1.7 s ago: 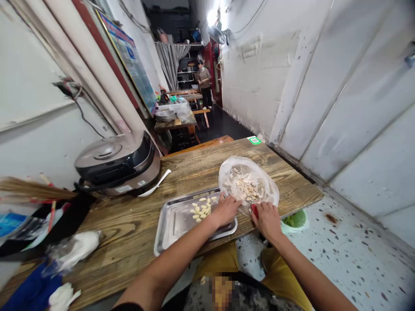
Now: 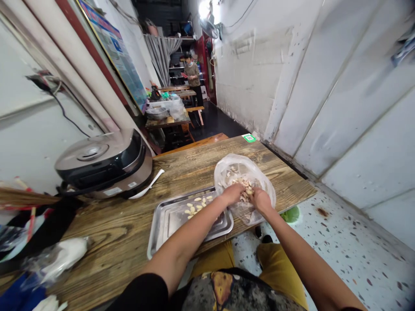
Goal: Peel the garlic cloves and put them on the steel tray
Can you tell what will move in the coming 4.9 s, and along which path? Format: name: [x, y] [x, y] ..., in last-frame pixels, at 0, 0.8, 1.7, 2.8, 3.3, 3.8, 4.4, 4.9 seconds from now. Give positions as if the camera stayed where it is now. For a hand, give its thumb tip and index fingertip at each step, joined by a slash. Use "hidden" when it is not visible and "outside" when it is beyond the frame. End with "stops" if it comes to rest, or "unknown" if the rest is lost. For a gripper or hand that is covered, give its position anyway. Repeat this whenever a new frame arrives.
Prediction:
left hand: [243, 194]/[247, 192] [228, 193]/[228, 197] [235, 192]/[236, 194] [240, 186]/[240, 186] [239, 184]/[240, 185] unknown
right hand: [252, 194]/[252, 192] [247, 185]/[244, 180] [240, 191]/[239, 192] [247, 186]/[245, 188] [243, 192]/[240, 186] [242, 190]/[240, 186] [243, 194]/[241, 191] [247, 188]/[243, 183]

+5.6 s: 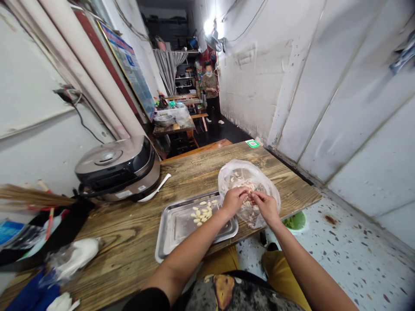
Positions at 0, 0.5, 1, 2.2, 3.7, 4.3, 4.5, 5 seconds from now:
left hand: [248, 194]/[252, 192] [249, 198]/[252, 198] [247, 195]/[250, 196] [246, 193]/[247, 187] [245, 188]/[247, 183] [246, 193]/[251, 188] [248, 194]/[254, 190] [249, 191]/[249, 191]

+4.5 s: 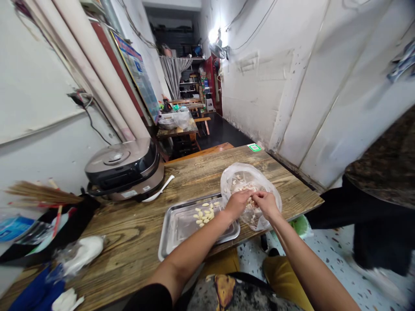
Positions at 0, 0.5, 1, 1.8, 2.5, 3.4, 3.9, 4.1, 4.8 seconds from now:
garlic clove: [252, 194] [251, 194] [251, 193] [260, 191] [256, 178] [264, 168] [265, 160] [266, 155] [263, 155]
left hand: [251, 196]/[256, 192] [251, 193]/[252, 193] [249, 194]/[253, 195] [246, 193]/[248, 196] [254, 182]/[257, 180] [263, 173]/[267, 170] [265, 160]/[262, 163] [268, 155]/[266, 159] [259, 154]/[258, 161]
right hand: [252, 193]/[253, 200] [254, 194]/[251, 192] [254, 197]/[248, 192] [261, 192]/[260, 190] [258, 179]/[255, 180] [266, 167]/[267, 172] [268, 156]/[268, 162] [268, 154]/[265, 156] [267, 152]/[265, 157]

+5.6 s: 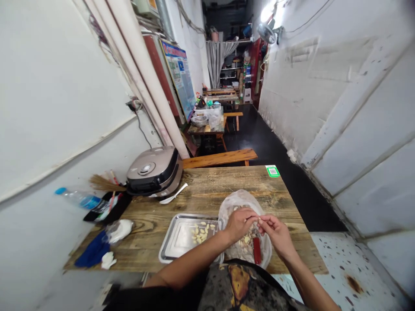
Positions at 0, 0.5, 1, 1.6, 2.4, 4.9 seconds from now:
left hand: [257, 218]/[260, 220] [249, 220]/[255, 215] [260, 217]/[261, 214] [261, 217]/[263, 216] [265, 216]/[265, 213] unknown
right hand: [259, 220]/[259, 220] [263, 215]/[263, 213] [263, 217]/[261, 213] [267, 217]/[264, 220] [271, 221]/[267, 218] unknown

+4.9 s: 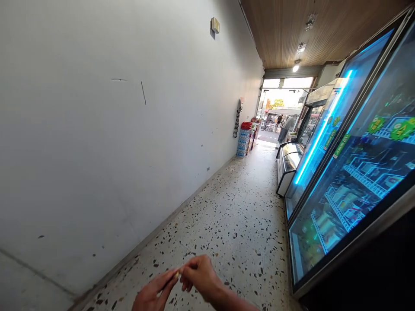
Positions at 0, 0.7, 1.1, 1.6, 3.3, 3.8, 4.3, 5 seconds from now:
garlic clove: [178, 275] [166, 262] [167, 250] [144, 261] hidden hidden hidden hidden
left hand: [177, 279]/[180, 271] [159, 272]/[169, 261] [161, 259]/[167, 250] [141, 266]/[147, 254] unknown
right hand: [179, 270]/[180, 280] [168, 262]/[166, 268] [167, 251]/[166, 256] [144, 259]/[147, 268] unknown

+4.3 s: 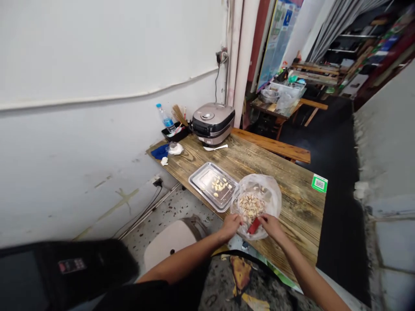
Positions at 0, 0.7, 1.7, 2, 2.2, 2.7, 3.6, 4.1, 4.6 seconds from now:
small red-handled knife: [255, 225] [262, 217] [264, 209] [265, 208] [264, 209] [264, 207] [263, 204] [266, 204] [270, 222]
left hand: [240, 216]/[243, 224] [240, 200]/[240, 204] [260, 202]/[261, 203] [262, 201]/[262, 203] [262, 202]/[262, 204] [263, 201]/[263, 203] [262, 199]/[262, 200] [263, 200]/[263, 200] [257, 197]/[258, 197]
right hand: [259, 216]/[257, 218] [259, 209]/[264, 204] [263, 205]/[259, 204] [265, 204]/[260, 204] [264, 206]/[260, 205] [264, 204]/[260, 204] stops

